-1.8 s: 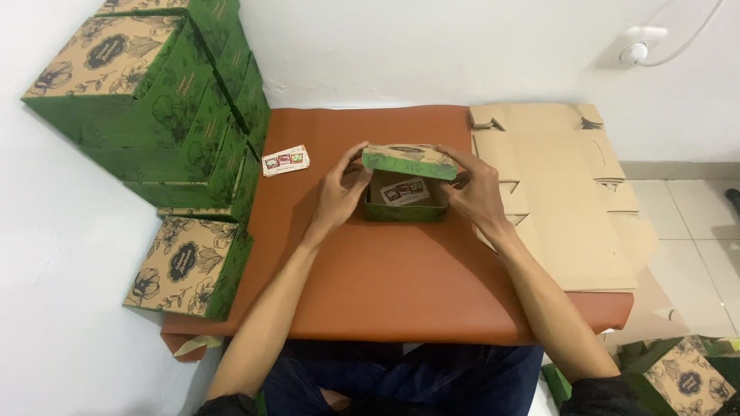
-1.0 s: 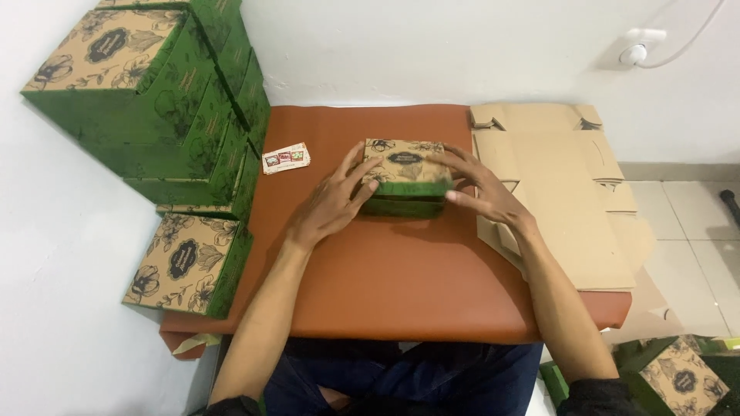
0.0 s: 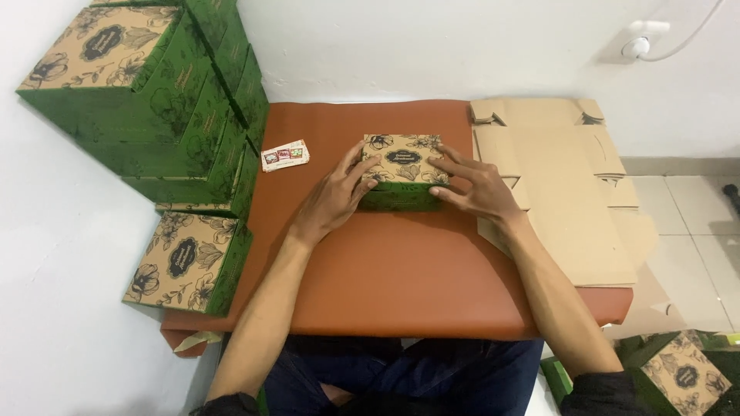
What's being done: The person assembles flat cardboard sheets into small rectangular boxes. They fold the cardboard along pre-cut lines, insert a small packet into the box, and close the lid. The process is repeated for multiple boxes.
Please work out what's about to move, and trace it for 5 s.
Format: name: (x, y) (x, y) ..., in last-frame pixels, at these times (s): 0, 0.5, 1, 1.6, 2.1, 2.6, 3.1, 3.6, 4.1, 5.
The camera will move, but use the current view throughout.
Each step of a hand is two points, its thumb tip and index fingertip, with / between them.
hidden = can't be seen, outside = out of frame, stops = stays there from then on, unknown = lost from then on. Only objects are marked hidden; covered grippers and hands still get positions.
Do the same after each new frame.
green and tan floral box: (402, 170) (402, 171) (401, 172) (351, 184) (188, 258) (161, 248) (158, 240) stops
die-cut cardboard box sheet: (555, 190) (555, 190) (555, 190) (555, 190) (555, 190) (555, 190) (555, 190) (558, 184) (556, 177) (398, 172)
left hand: (374, 182)/(382, 160) (372, 181)/(383, 162) (381, 193)/(385, 161) (340, 241)/(337, 190) (245, 321)/(189, 282) (237, 303)/(126, 262) (475, 207)/(461, 183) (513, 165)/(480, 142) (499, 141)/(489, 145) (347, 149)/(329, 133)
right hand: (430, 195)/(426, 164) (428, 193)/(425, 167) (429, 187)/(419, 175) (396, 206)/(377, 182) (250, 242)/(223, 236) (239, 222)/(243, 205) (583, 151)/(586, 146) (602, 163)/(626, 173) (636, 156)/(636, 177) (452, 163)/(458, 166)

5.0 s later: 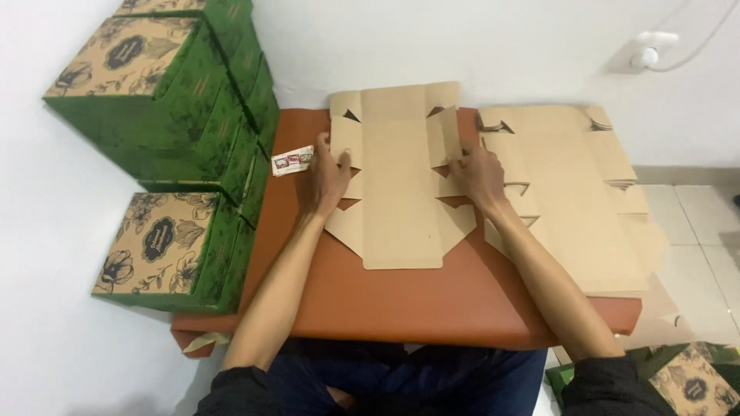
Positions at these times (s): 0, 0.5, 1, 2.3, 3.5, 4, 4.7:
left hand: (348, 153)/(331, 137) (390, 196)/(371, 160) (389, 197)/(372, 160) (351, 166)/(332, 148) (383, 229)/(377, 207) stops
right hand: (453, 167)/(459, 170) (441, 188)/(453, 145) (440, 191)/(443, 177) (428, 231)/(414, 217) (429, 234)/(415, 220) (417, 230)/(411, 217) (410, 234)/(411, 205)

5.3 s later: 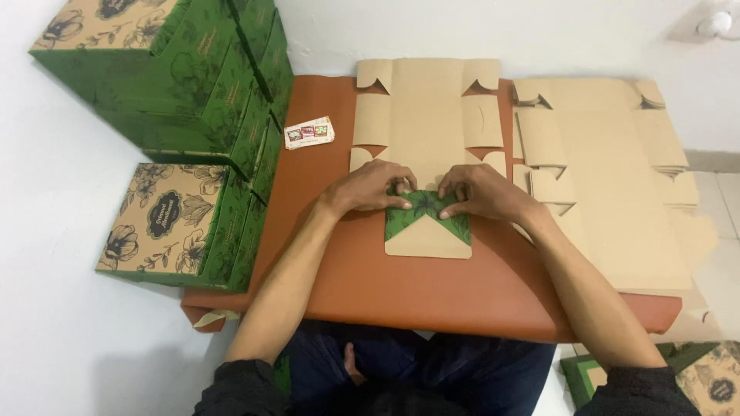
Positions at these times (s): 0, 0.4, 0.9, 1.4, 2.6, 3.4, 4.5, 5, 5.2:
die-cut cardboard box sheet: (428, 157) (428, 156) (429, 158) (429, 153) (427, 154) (428, 153) (433, 150) (437, 126) (441, 133)
left hand: (408, 207)/(414, 191) (416, 207)/(405, 197) (387, 230)/(385, 204) (410, 254)/(412, 215) (395, 176)/(371, 133) (407, 175)/(409, 172) (425, 235)/(428, 232) (406, 148)/(347, 75) (404, 158)/(384, 114)
right hand: (443, 222)/(444, 194) (443, 194)/(448, 189) (453, 230)/(455, 211) (446, 241)/(445, 212) (455, 174)/(463, 130) (451, 174)/(445, 176) (459, 187)/(459, 184) (459, 158)/(480, 137) (489, 140)/(520, 96)

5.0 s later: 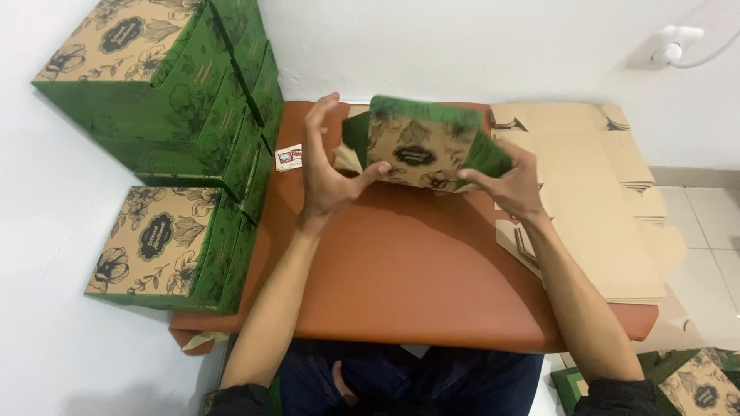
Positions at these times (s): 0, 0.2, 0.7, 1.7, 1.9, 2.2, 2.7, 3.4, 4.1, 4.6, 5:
die-cut cardboard box sheet: (419, 148) (423, 153) (418, 152) (410, 168) (411, 170) (410, 173) (413, 168) (411, 192) (408, 174) (408, 185) (405, 186)
left hand: (391, 168)/(334, 102) (389, 177)/(370, 137) (367, 142)/(344, 120) (402, 203)/(406, 180) (389, 184)/(390, 176) (386, 186)/(365, 141) (380, 168)/(363, 126) (357, 176)/(355, 192) (367, 177)/(385, 172) (392, 203)/(385, 191) (415, 218)/(414, 185)
right hand: (441, 176)/(460, 157) (467, 160)/(494, 120) (453, 168)/(468, 130) (429, 197)/(424, 174) (433, 191)/(425, 175) (438, 187)/(450, 151) (440, 185)/(473, 116) (484, 156)/(455, 193) (448, 191)/(450, 199) (451, 207)/(431, 200) (442, 189)/(426, 180)

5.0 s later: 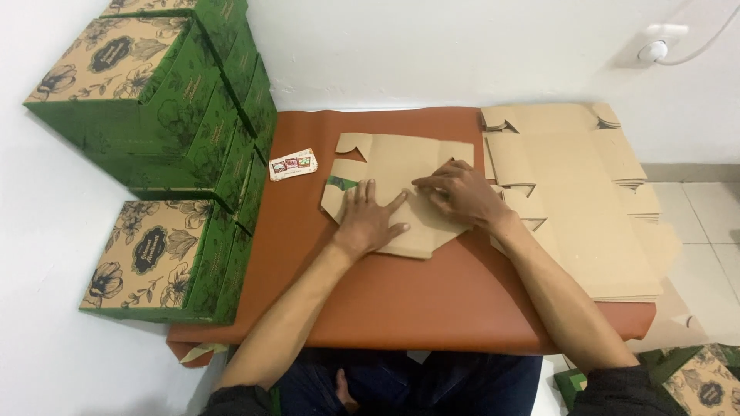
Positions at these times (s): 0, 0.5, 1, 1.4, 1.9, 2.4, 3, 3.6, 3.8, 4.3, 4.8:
die-cut cardboard box sheet: (398, 192) (378, 186) (398, 191) stops
left hand: (408, 223)/(407, 191) (392, 200)/(370, 183) (373, 191)/(392, 173) (361, 156)/(372, 145) (363, 165)/(378, 134) (389, 235)/(390, 203) (377, 243)/(391, 202) (355, 180)/(335, 212) (375, 179)/(373, 202) (404, 213)/(401, 220) (351, 241)/(354, 224)
right hand: (434, 193)/(419, 185) (430, 192)/(420, 192) (431, 242)/(417, 238) (423, 244)/(420, 234) (401, 252)/(395, 212) (427, 237)/(419, 201) (436, 193)/(430, 192) (425, 244)/(420, 225) (425, 245)/(420, 224) (415, 242)/(411, 218) (454, 228)/(454, 221)

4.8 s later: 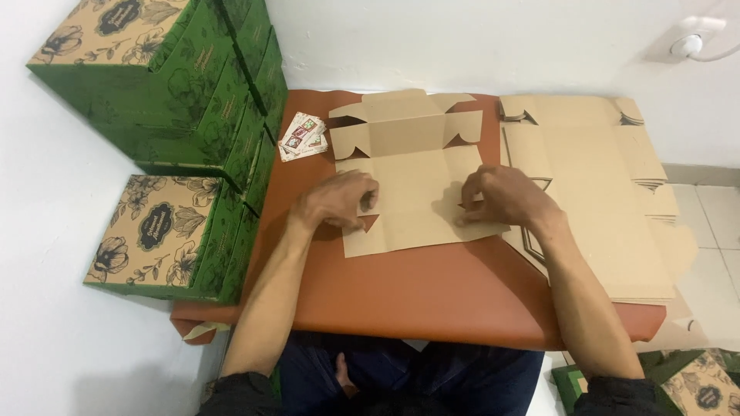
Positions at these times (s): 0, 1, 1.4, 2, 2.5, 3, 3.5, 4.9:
die-cut cardboard box sheet: (412, 173) (415, 155) (414, 154) (412, 164) (414, 167) stops
left hand: (359, 227)/(363, 209) (402, 186)/(407, 158) (407, 194)/(403, 166) (387, 215)/(398, 187) (388, 228)/(398, 190) (388, 233)/(399, 191) (363, 155)/(361, 141) (398, 191)/(386, 127)
right hand: (465, 220)/(466, 213) (430, 184)/(424, 155) (416, 196)/(419, 164) (466, 172)/(465, 159) (463, 152)/(476, 147) (454, 137)/(445, 140) (430, 178)/(428, 164) (461, 153)/(450, 139)

